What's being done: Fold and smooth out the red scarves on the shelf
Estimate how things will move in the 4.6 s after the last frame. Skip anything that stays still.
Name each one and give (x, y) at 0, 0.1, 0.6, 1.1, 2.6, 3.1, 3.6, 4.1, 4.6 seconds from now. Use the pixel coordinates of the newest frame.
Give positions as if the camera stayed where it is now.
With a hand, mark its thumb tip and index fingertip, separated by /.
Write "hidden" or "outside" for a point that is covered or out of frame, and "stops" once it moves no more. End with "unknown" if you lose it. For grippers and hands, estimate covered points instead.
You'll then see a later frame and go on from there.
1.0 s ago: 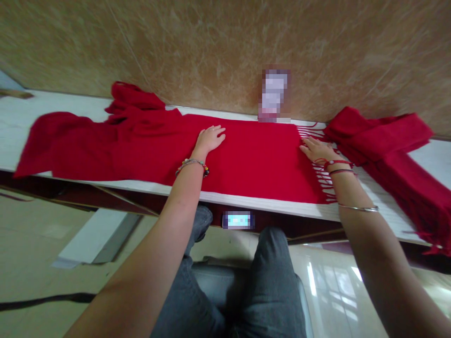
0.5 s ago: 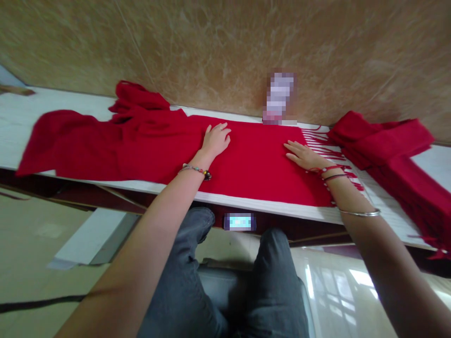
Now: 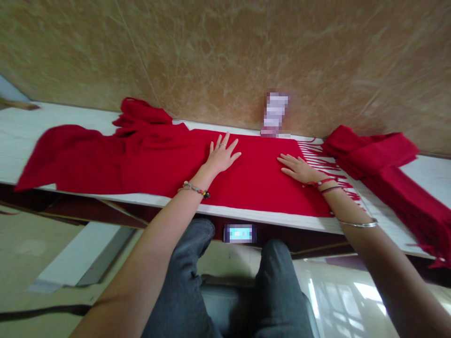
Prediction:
long red fringed scarf: (187, 162) (187, 162) (187, 162) (187, 162) (205, 173) (192, 169) (191, 163) (190, 165) (189, 166)
left hand: (240, 154)/(237, 141) (239, 155)/(236, 144) (231, 151)/(228, 143) (230, 150)/(225, 142) (219, 139)/(222, 133) (208, 139)/(216, 133) (188, 186)/(198, 183) (210, 188)/(218, 185) (208, 189)/(215, 191)
right hand: (281, 168)/(275, 158) (281, 169)/(274, 160) (244, 151)/(243, 140) (286, 148)/(284, 147) (281, 140)/(281, 138) (297, 138)/(295, 136) (316, 199)/(311, 200) (315, 203)/(305, 201) (314, 203)/(306, 201)

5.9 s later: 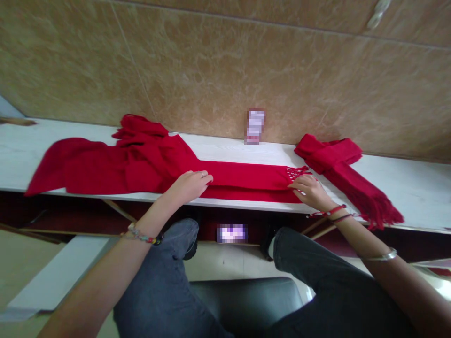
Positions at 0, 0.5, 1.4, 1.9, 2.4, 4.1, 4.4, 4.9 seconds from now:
long red fringed scarf: (186, 165) (188, 167) (179, 158) (190, 169) stops
left hand: (206, 184)/(210, 183) (207, 187)/(209, 188) (201, 172)/(208, 169) (200, 187)/(207, 188) (208, 188)/(216, 190) (229, 186)/(236, 181) (239, 177)/(238, 169) (238, 179)/(236, 169)
right hand: (292, 189)/(286, 190) (294, 189)/(287, 190) (296, 168)/(288, 167) (294, 186)/(289, 188) (300, 184)/(293, 185) (272, 186)/(271, 176) (246, 178)/(247, 167) (251, 174)/(252, 166)

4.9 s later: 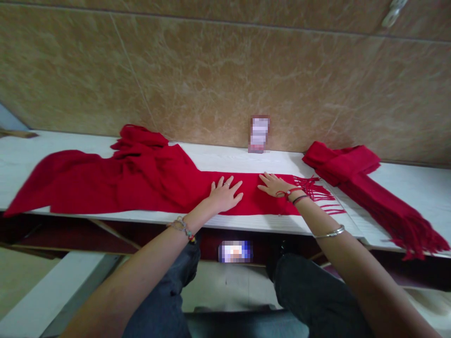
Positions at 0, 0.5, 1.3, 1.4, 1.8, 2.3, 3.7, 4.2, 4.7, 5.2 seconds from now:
right hand: (257, 187)/(257, 177) (259, 186)/(259, 177) (267, 186)/(263, 181) (270, 187)/(266, 180) (284, 187)/(282, 180) (265, 198)/(259, 187) (298, 187)/(298, 178) (274, 183)/(274, 174) (274, 174)/(274, 167) (287, 185)/(284, 176)

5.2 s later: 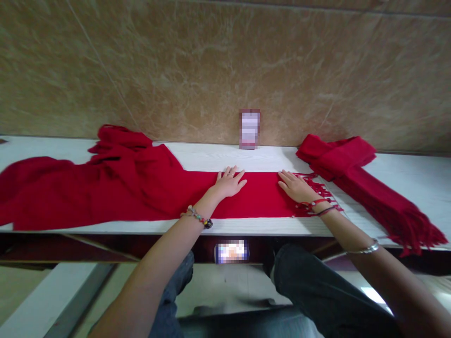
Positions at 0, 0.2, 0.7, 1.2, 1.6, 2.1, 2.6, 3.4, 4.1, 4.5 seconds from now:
right hand: (280, 182)/(277, 173) (288, 180)/(288, 171) (271, 193)/(267, 182) (305, 183)/(300, 178) (308, 189)/(304, 195) (303, 193)/(300, 197) (319, 183)/(318, 189) (296, 175)/(289, 176) (299, 176)/(295, 178) (316, 175)/(311, 178)

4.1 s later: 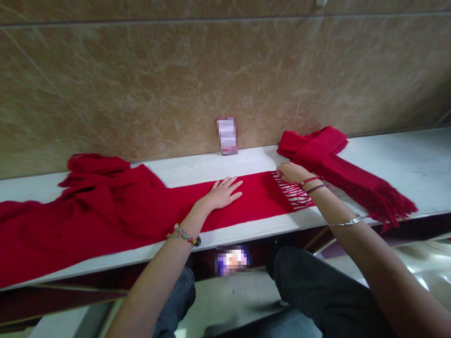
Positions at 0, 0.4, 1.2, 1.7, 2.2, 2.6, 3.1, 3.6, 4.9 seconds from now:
right hand: (283, 174)/(280, 176) (298, 170)/(295, 173) (272, 173)/(265, 170) (278, 178)/(275, 172) unknown

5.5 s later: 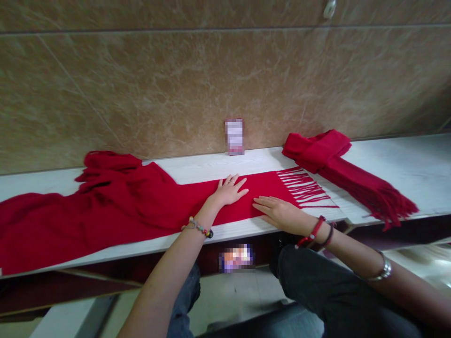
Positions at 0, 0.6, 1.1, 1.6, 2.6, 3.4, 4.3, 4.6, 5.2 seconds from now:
right hand: (260, 217)/(251, 207) (254, 218)/(244, 215) (239, 221)/(232, 220) (237, 220)/(231, 219) (245, 216)/(242, 215) (258, 214)/(258, 218) (255, 218)/(249, 218) (250, 214)/(243, 211) (238, 203)/(234, 192)

